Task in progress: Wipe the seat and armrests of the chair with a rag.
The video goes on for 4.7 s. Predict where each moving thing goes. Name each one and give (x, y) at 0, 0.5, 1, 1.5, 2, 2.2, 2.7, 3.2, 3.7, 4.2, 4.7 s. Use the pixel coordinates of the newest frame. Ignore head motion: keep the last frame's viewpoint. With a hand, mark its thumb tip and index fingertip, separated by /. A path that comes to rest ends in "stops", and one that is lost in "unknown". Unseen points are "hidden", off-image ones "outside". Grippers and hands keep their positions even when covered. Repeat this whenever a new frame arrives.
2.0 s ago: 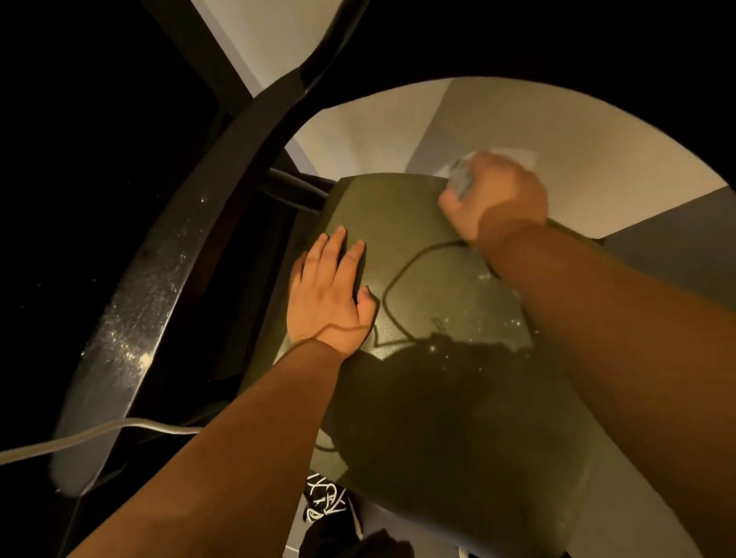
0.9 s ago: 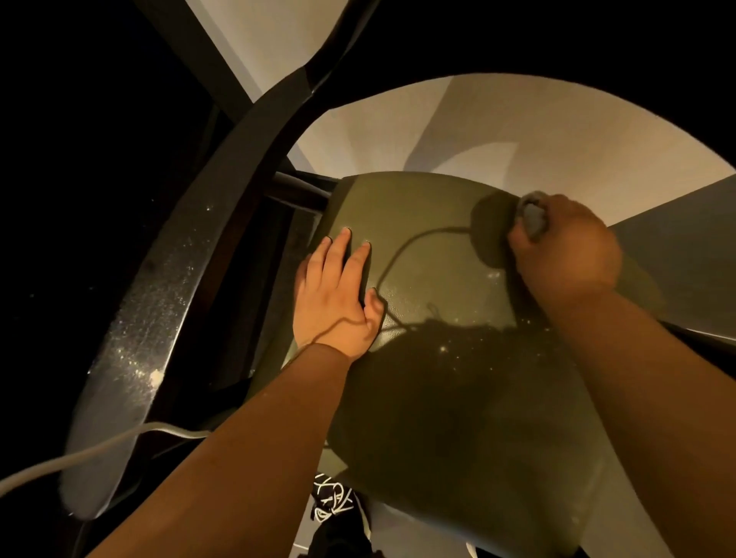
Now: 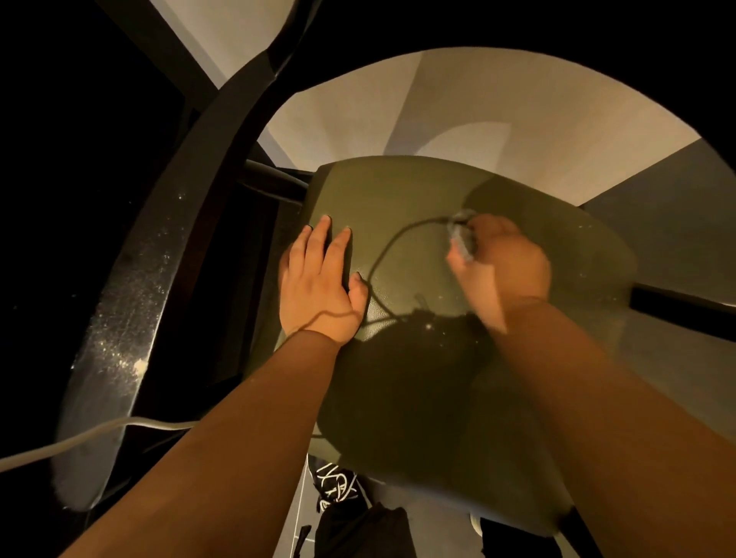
small gray cleaning rag: (462, 235) (453, 266) (457, 269) (425, 320) (480, 316) (490, 324) (491, 320) (538, 317) (505, 291) (503, 276) (535, 267)
left hand: (353, 274)/(338, 232) (351, 276)/(339, 230) (354, 277)/(339, 232) (350, 284)/(342, 234) (354, 331)/(353, 279) (353, 331)/(352, 279) (419, 307)/(435, 260) (442, 291)/(454, 247) (439, 293)/(452, 247) (461, 277)/(474, 232) (459, 275)/(472, 228)
right hand: (459, 239)/(471, 233) (449, 265)/(458, 261) (457, 269)/(465, 258) (429, 326)/(432, 315) (478, 319)/(487, 309) (484, 322)/(496, 308) (483, 331)/(496, 321) (517, 332)/(533, 327) (493, 310)/(505, 302) (492, 291)/(502, 279) (524, 282)/(533, 271)

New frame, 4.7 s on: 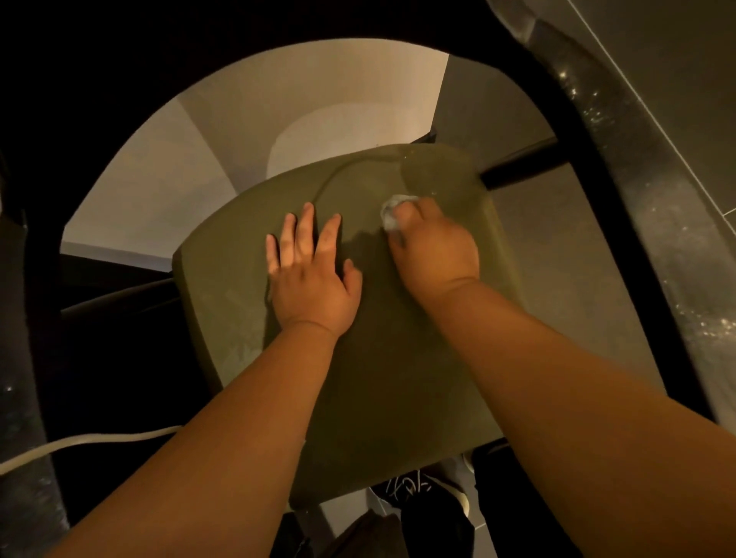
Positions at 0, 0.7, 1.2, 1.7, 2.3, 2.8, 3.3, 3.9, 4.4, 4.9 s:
small gray cleaning rag: (396, 212) (465, 171) (457, 146) (447, 138) (408, 132) (469, 182) (480, 205) (474, 248) (398, 314) (300, 362)
left hand: (345, 260)/(329, 216) (331, 232)/(312, 190) (329, 232)/(309, 191) (330, 235)/(310, 194) (331, 235)/(309, 193) (332, 234)/(309, 194) (332, 234)/(311, 193) (335, 243)/(317, 204) (331, 376)/(310, 331) (281, 428)/(231, 399)
right hand: (395, 230)/(399, 215) (459, 192)/(465, 178) (461, 159)/(469, 149) (461, 145)/(462, 136) (422, 147)/(419, 133) (468, 210)/(471, 197) (475, 222)/(485, 211) (478, 245)/(483, 244) (398, 331)/(398, 321) (305, 385)/(299, 372)

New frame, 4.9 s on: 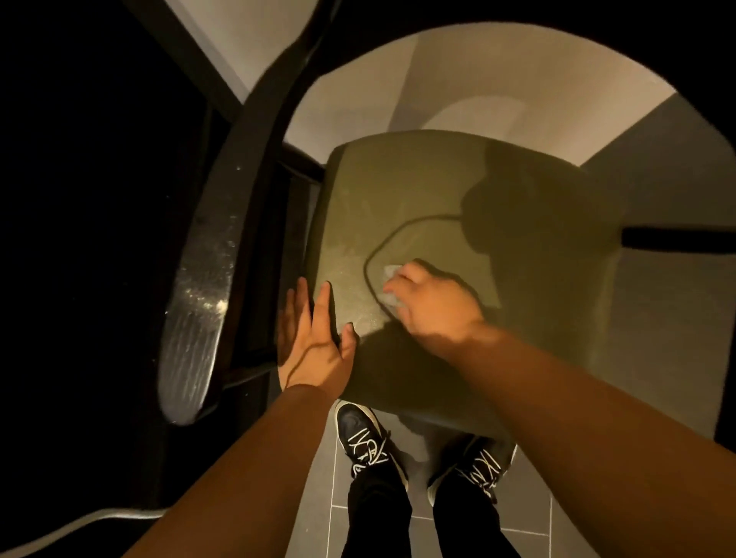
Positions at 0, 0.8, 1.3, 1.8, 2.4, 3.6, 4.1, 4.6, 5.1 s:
small gray cleaning rag: (392, 285) (378, 206) (336, 212) (314, 260) (328, 365) (289, 408) (116, 496) (171, 376) (180, 342)
left hand: (345, 325)/(321, 282) (339, 329)/(310, 295) (336, 336)/(302, 303) (336, 345)/(299, 316) (327, 392)/(300, 357) (248, 441)/(232, 401) (119, 478)/(118, 427) (172, 471)/(167, 430) (162, 445)/(160, 403)
right hand: (388, 304)/(383, 293) (385, 212)/(381, 199) (353, 221)/(341, 208) (323, 260)/(314, 253) (337, 372)/(319, 356) (292, 409)/(284, 402) (97, 466)/(107, 458) (180, 390)/(176, 360) (187, 358)/(181, 327)

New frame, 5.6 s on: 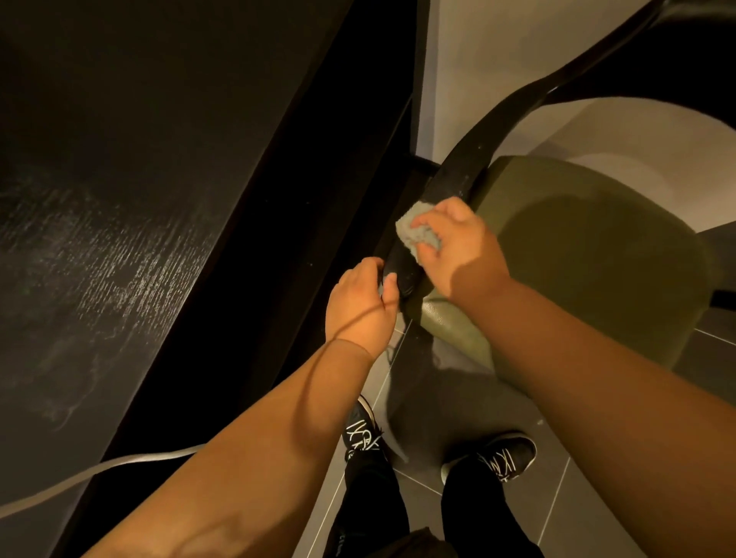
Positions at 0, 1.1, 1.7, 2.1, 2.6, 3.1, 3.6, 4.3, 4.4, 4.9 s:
small gray cleaning rag: (417, 229) (425, 219) (451, 174) (460, 154) (456, 163) (460, 150) (469, 144) (480, 125) (509, 94) (520, 88)
left hand: (388, 276)/(381, 273) (404, 225)/(406, 239) (403, 207)/(401, 240) (400, 208)/(403, 237) (402, 207)/(406, 231) (407, 201)/(408, 226) (428, 180)/(421, 203) (450, 150)/(442, 171) (450, 152)/(441, 172) (454, 147)/(445, 168)
right hand: (423, 247)/(417, 226) (427, 231)/(422, 214) (453, 193)/(453, 171) (466, 169)/(460, 148) (458, 183)/(455, 158) (461, 177)/(460, 150) (463, 161)/(467, 145) (484, 147)/(478, 122) (514, 106)/(506, 83) (511, 98)/(511, 94)

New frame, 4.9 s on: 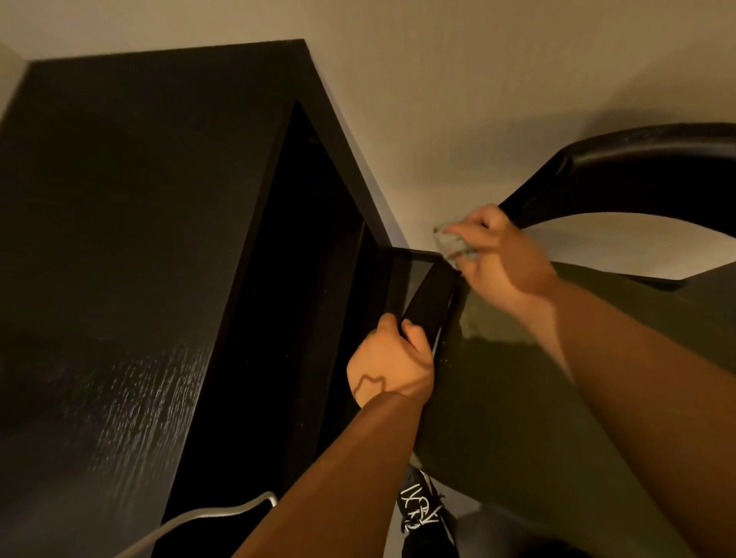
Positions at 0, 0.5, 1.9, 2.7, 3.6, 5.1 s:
small gray cleaning rag: (454, 244) (459, 234) (483, 247) (488, 253) (449, 229) (493, 220)
left hand: (403, 318)/(402, 337) (406, 314)/(405, 332) (414, 291)/(414, 312) (412, 292)/(413, 312) (413, 293)/(412, 313) (415, 294)/(415, 318)
right hand: (449, 255)/(448, 250) (463, 246)/(453, 222) (469, 250)/(488, 236) (512, 251)/(498, 232) (480, 208)/(503, 229) (484, 218)/(511, 229)

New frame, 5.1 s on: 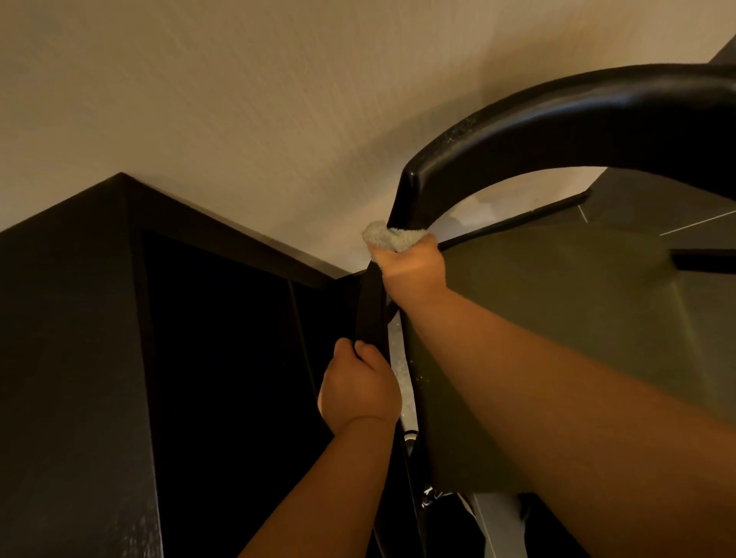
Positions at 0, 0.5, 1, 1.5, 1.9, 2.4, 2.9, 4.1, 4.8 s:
small gray cleaning rag: (391, 239) (400, 218) (394, 236) (396, 226) (421, 200) (424, 176) (417, 183) (461, 141) (399, 161)
left hand: (353, 344)/(364, 367) (352, 343)/(363, 367) (353, 343)/(364, 366) (354, 342)/(364, 364) (355, 341)/(366, 363) (355, 341)/(364, 360) (356, 339)/(359, 352) (376, 221)/(389, 247) (384, 228)/(388, 248)
right hand: (381, 243)/(411, 238) (362, 223)/(440, 215) (367, 212)/(419, 217) (381, 202)/(428, 210) (383, 179)/(474, 188) (414, 134)/(484, 180) (408, 142)/(480, 182) (437, 120)/(524, 68) (370, 156)/(411, 125)

